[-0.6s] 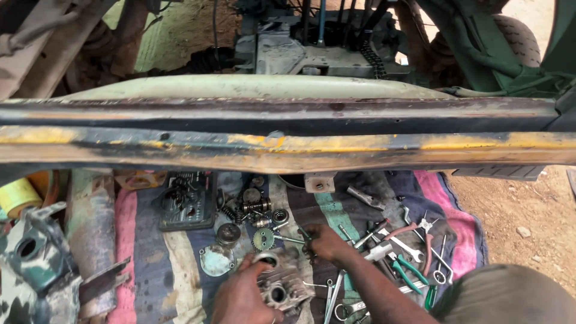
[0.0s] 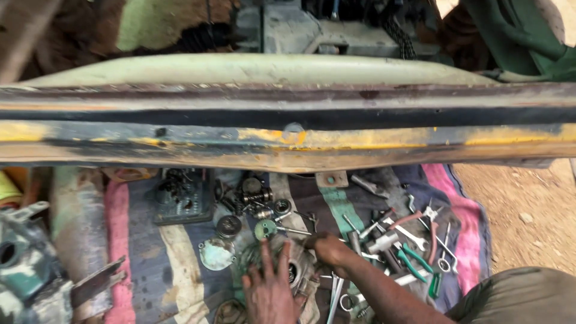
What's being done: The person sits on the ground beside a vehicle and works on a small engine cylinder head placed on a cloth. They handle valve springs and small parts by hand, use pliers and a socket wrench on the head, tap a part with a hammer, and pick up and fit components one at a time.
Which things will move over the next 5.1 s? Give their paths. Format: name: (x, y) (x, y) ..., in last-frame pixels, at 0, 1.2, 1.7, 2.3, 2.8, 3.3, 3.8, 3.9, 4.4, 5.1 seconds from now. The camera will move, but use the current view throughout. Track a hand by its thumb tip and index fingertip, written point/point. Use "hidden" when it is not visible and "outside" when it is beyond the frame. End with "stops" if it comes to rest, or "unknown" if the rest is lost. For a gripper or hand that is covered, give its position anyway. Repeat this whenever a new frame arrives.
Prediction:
grey metal cylinder head: (286, 268) (313, 263) (307, 265) (309, 266) (310, 266) (311, 265) (313, 266) stops
green-handled pliers: (409, 258) hidden (355, 263) (347, 262) (340, 262) (341, 264) (342, 270) (343, 273) (344, 270) (348, 268)
left hand: (307, 297)/(283, 240) (319, 243)/(299, 235) (302, 242)/(290, 246) (307, 241)/(292, 243) (306, 242)/(291, 244) (306, 242)/(293, 244) (309, 244)/(294, 244) stops
right hand: (309, 242)/(305, 244) (454, 247)/(455, 234) (397, 275)/(383, 264) (379, 286)/(351, 258) (381, 300)/(373, 266) (373, 290)/(371, 261) (378, 303)/(379, 284) (379, 306)/(377, 291) (378, 301)/(376, 286) (382, 303)/(379, 281)

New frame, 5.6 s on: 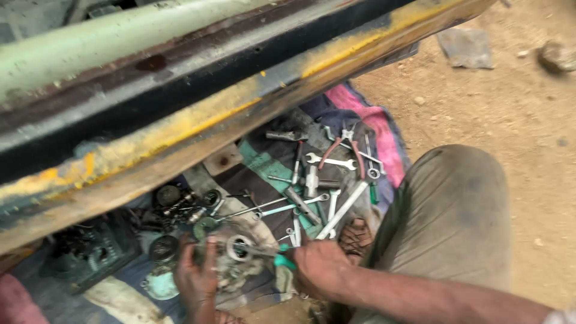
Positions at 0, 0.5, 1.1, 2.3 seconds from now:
grey metal cylinder head: (230, 257) (237, 257) (240, 259) (242, 253)
green-handled pliers: (277, 255) (271, 228) (270, 242) (281, 241)
left hand: (210, 239)/(205, 238) (221, 235)/(208, 235) (226, 239)/(214, 247) (226, 235)/(214, 239)
right hand: (303, 275)/(307, 264) (302, 249)/(292, 231) (312, 262)/(287, 246) (317, 264)/(301, 244)

